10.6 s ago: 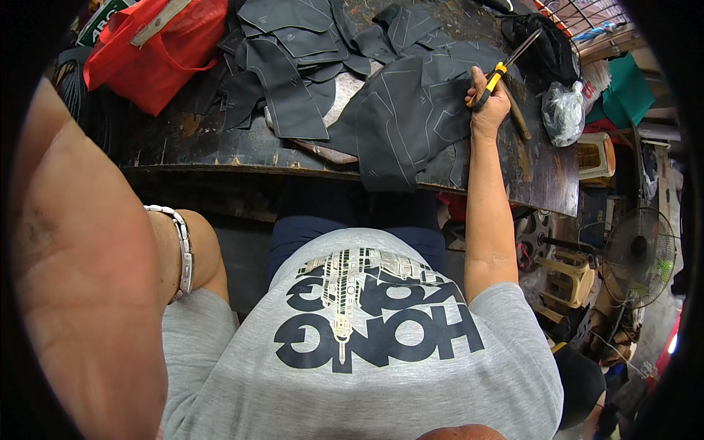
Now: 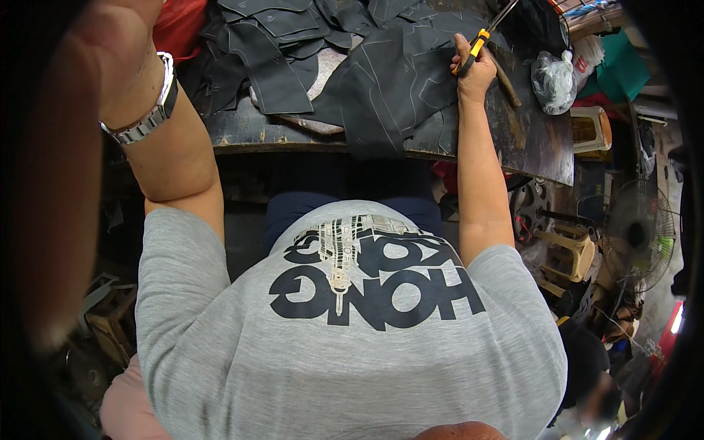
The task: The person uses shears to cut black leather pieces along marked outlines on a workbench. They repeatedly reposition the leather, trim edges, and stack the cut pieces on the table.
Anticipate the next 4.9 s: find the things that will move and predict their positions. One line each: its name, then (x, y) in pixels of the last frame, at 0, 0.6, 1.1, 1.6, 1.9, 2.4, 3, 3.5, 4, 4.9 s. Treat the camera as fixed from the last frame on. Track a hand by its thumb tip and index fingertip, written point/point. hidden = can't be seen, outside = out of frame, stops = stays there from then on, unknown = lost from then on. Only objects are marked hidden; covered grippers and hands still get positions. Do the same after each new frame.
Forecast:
yellow and black shears: (484, 35) (484, 36) (481, 39) (468, 53) (464, 57) (458, 62) (456, 64) (457, 64) (457, 65) hidden

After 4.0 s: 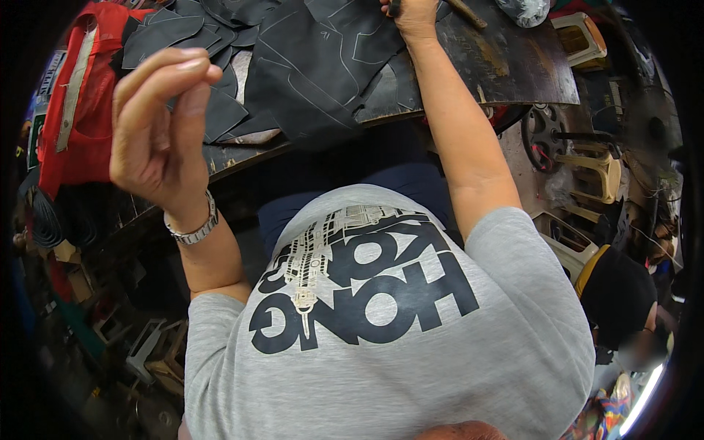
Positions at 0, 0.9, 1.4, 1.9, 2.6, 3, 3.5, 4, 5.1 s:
left hand: (201, 82)/(190, 64) (236, 93)/(235, 83) (235, 94)/(234, 83) (233, 93)/(233, 83) (223, 92)/(224, 79) (219, 90)/(220, 78) unknown

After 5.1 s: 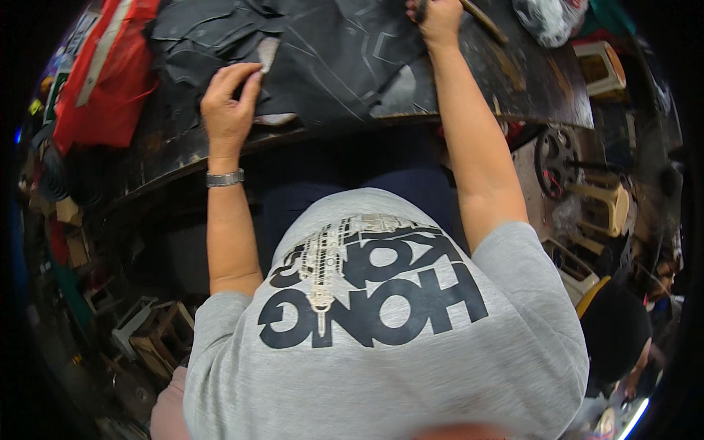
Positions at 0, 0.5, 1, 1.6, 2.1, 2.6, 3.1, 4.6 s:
yellow and black shears: (421, 8) outside outside outside outside outside outside (394, 119)
large black leather sheet with marked outlines: (339, 53) (339, 53) (339, 53) (339, 53) (339, 53) (339, 53) (353, 60) (351, 19)
long cut black leather piece: (198, 66) (198, 66) (198, 66) (209, 83) (176, 33) (170, 49) stops
left hand: (257, 73)/(256, 65) (320, 127)/(282, 83) (324, 159)/(305, 103) (222, 94)/(197, 87) (179, 40)/(172, 40) (311, 192)/(323, 159) (370, 160)/(381, 136) (362, 51)/(328, 1)
right hand: outside outside outside outside outside outside outside (370, 152)/(385, 150)

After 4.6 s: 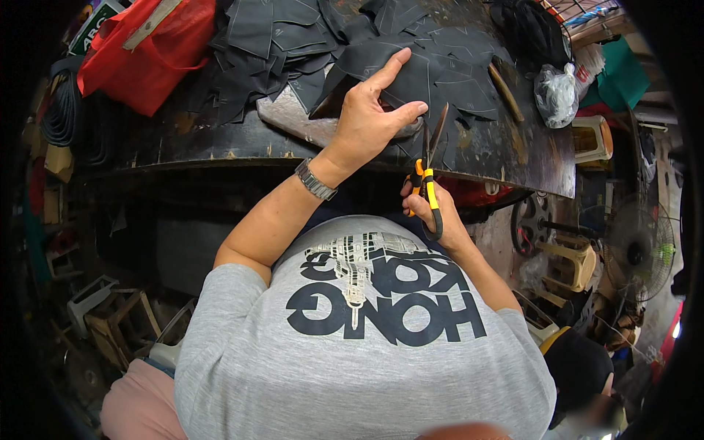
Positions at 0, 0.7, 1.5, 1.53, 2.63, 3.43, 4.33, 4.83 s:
yellow and black shears: (426, 170) (432, 175) (430, 181) (430, 179) (438, 168) (444, 157) (433, 160) (410, 181)
large black leather sheet with marked outlines: (416, 75) (419, 72) (420, 77) (420, 77) (420, 76) (416, 75) (440, 50) (397, 73)
left hand: (424, 111)/(409, 55) (427, 115)/(413, 58) (429, 117)/(417, 61) (429, 119)/(418, 62) (434, 130)/(425, 70) (437, 144)/(432, 85) (430, 24)/outside (386, 107)/(384, 67)
right hand: (404, 195)/(407, 194) (405, 198)/(412, 206) (404, 201)/(409, 213) (406, 199)/(411, 211) (412, 187)/(417, 200) (426, 174)/(424, 192) (419, 174)/(418, 194) (406, 205)/(399, 217)

